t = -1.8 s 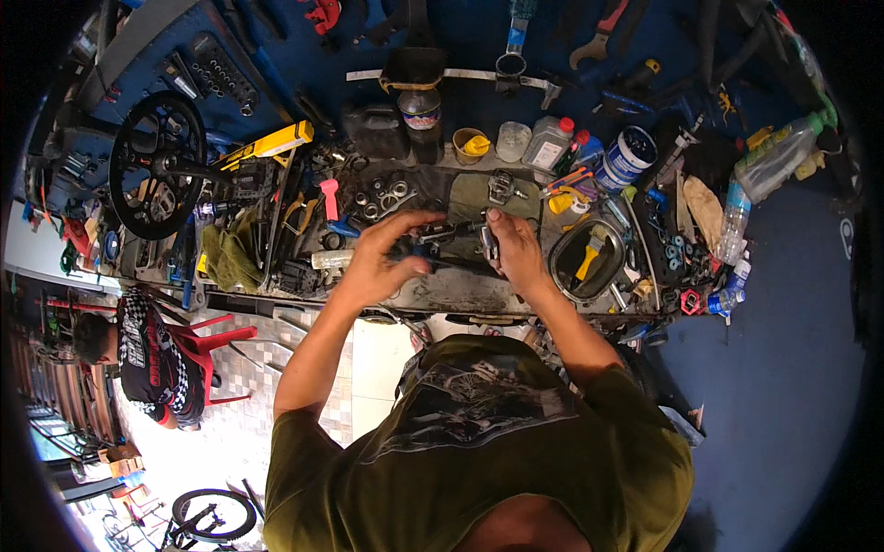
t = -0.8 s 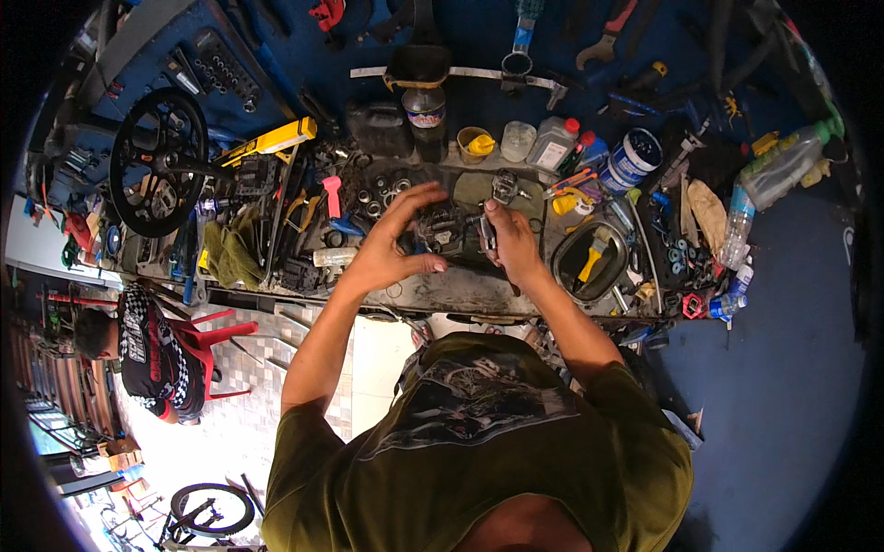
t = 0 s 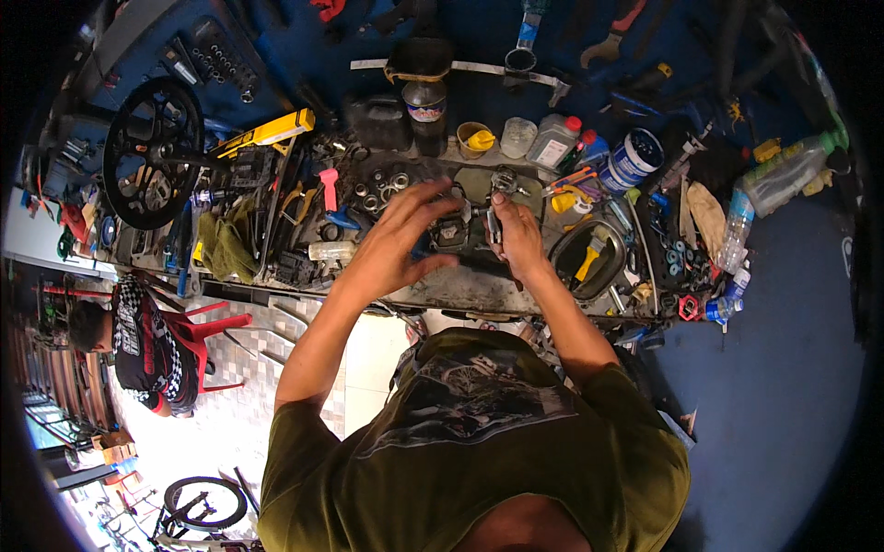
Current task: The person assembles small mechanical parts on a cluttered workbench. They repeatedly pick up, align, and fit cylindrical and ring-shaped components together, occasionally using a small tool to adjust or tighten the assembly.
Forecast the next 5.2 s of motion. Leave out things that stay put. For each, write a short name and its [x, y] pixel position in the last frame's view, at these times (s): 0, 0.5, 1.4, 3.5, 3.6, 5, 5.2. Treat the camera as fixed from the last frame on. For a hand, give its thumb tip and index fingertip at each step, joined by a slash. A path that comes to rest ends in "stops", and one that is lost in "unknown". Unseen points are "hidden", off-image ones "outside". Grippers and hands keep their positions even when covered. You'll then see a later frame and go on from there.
metal clipless bicycle pedal: [447, 228] [430, 254] [430, 257] [449, 214] [453, 221] [390, 236] [400, 227]
adjustable wrench with orange handle: [500, 243] [487, 257] [482, 248] [504, 235] [509, 235] [507, 192] [525, 215]
blue and silver pedal spindle: [478, 214] [466, 241] [462, 247] [482, 210] [484, 211] [425, 227] [436, 216]
left hand: [452, 259]/[449, 193] [428, 211]/[445, 210] [433, 215]/[445, 224] [457, 228]/[448, 184] [458, 234]/[450, 187] [400, 216]/[396, 212] [415, 221]/[401, 208]
right hand: [500, 192]/[490, 225] [483, 226]/[483, 238] [477, 230]/[489, 240] [489, 210]/[482, 212] [490, 208]/[482, 212] [489, 187]/[504, 183] [483, 213]/[500, 195]

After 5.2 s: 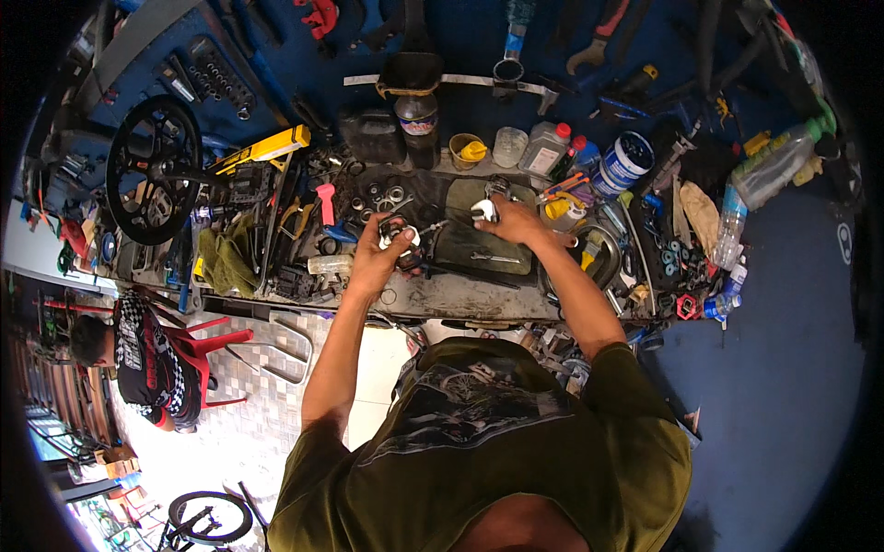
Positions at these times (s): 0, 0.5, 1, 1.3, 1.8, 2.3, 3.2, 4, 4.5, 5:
metal clipless bicycle pedal: [398, 239] [423, 230] [424, 238] [429, 246] [433, 255] [415, 262] [408, 226] [432, 218] [430, 221] [403, 234]
long hex key with blue T-handle: [453, 269] [453, 269] hidden hidden hidden [456, 273] [494, 244] [529, 233] [508, 225] [483, 259]
blue and silver pedal spindle: [432, 228] [455, 245] [460, 248] [463, 250] [467, 253] [445, 249] hidden hidden [433, 220] [442, 231]
left hand: [412, 233]/[398, 221] [447, 232]/[433, 217] [446, 232]/[439, 230] [448, 232]/[442, 245] [458, 257]/[441, 237] [430, 223]/[429, 231] [424, 229]/[411, 215] [447, 228]/[428, 201] [446, 229]/[436, 212] [416, 228]/[414, 219]
right hand: [479, 223]/[495, 205] [458, 228]/[469, 265] [456, 268]/[474, 287] [462, 278]/[478, 268] [466, 227]/[476, 263] [456, 257]/[458, 234] [492, 247]/[485, 226] [530, 260]/[535, 234] [515, 238]/[513, 216] [477, 247]/[479, 246]

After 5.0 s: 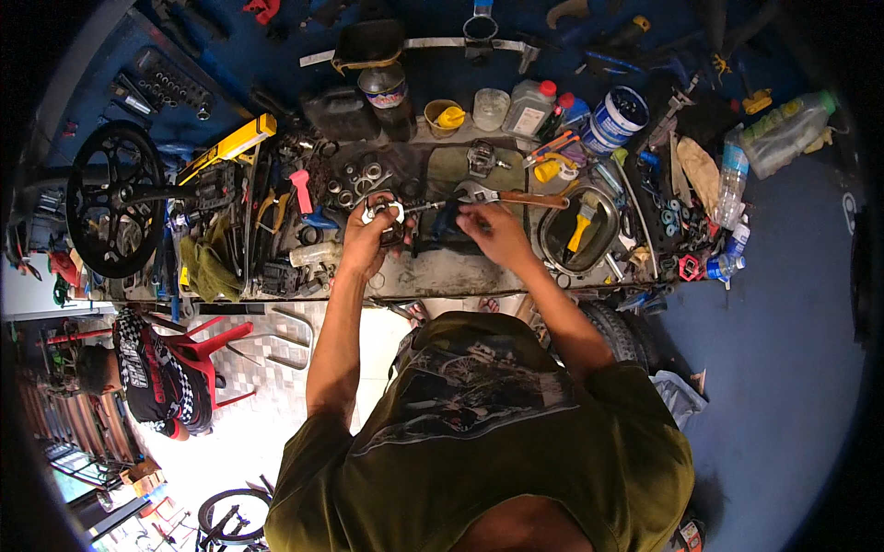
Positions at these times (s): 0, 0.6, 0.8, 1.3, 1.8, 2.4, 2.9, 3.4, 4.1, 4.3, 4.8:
metal clipless bicycle pedal: [383, 215] [382, 216] [394, 230] hidden hidden [388, 229] stops
long hex key with blue T-handle: [472, 232] [478, 240] [478, 240] [478, 240] [478, 240] [478, 240] [477, 240] [446, 269] [397, 280] [391, 291] [382, 311]
blue and silver pedal spindle: [424, 207] [534, 169] [522, 190] [508, 198] [486, 207] [497, 184] [502, 183] [452, 186] [424, 193] [404, 215] [384, 223]
left hand: [395, 207]/[392, 197] [388, 228]/[379, 204] [397, 229]/[395, 203] [408, 208]/[404, 204] [414, 209]/[403, 207] [428, 224]/[418, 218] [450, 214]/[442, 202] [442, 209]/[434, 195] [419, 228]/[421, 208] [413, 241]/[406, 221] [392, 246]/[401, 233]
right hand: [465, 219]/[466, 218] [543, 185]/[531, 190] [528, 209]/[520, 210] [505, 221]/[506, 214] [488, 231]/[488, 223] [497, 210]/[494, 205] [495, 203]/[497, 191] [453, 203]/[451, 184] [420, 217]/[418, 196] [412, 231]/[404, 207] [423, 234]/[420, 226]

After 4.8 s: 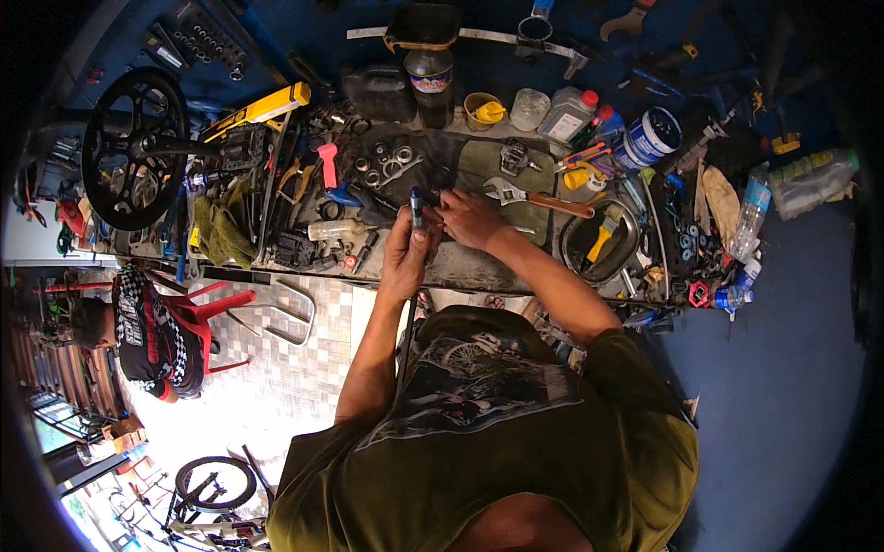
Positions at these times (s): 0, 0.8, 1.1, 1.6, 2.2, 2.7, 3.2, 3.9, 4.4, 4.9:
long hex key with blue T-handle: [413, 297] [421, 298] [428, 302] [435, 312] [432, 316] stops
blue and silver pedal spindle: [416, 208] [440, 217] [454, 224] [467, 235] [477, 243] [479, 244] [482, 254] [479, 248] [472, 241] [469, 242]
small flat silver open-end wrench: hidden [520, 171] [530, 199] [516, 220] [518, 233] [516, 235] [510, 244] [536, 228] [522, 227] [541, 217]
left hand: [422, 232]/[431, 221] [445, 238]/[447, 232] [454, 244]/[457, 241] [466, 250]/[464, 246] [472, 255]/[467, 249] [475, 256]/[473, 246] [481, 264]/[481, 251] [479, 257]/[477, 250] [478, 250]/[478, 246] [475, 251]/[472, 253]
right hand: [445, 224]/[443, 217] [535, 176]/[524, 162] [529, 203]/[515, 195] [528, 231]/[524, 212] [508, 251]/[514, 225] [507, 254]/[512, 230] [507, 265]/[516, 237] [534, 243]/[537, 229] [526, 237]/[526, 223] [567, 211]/[560, 201]

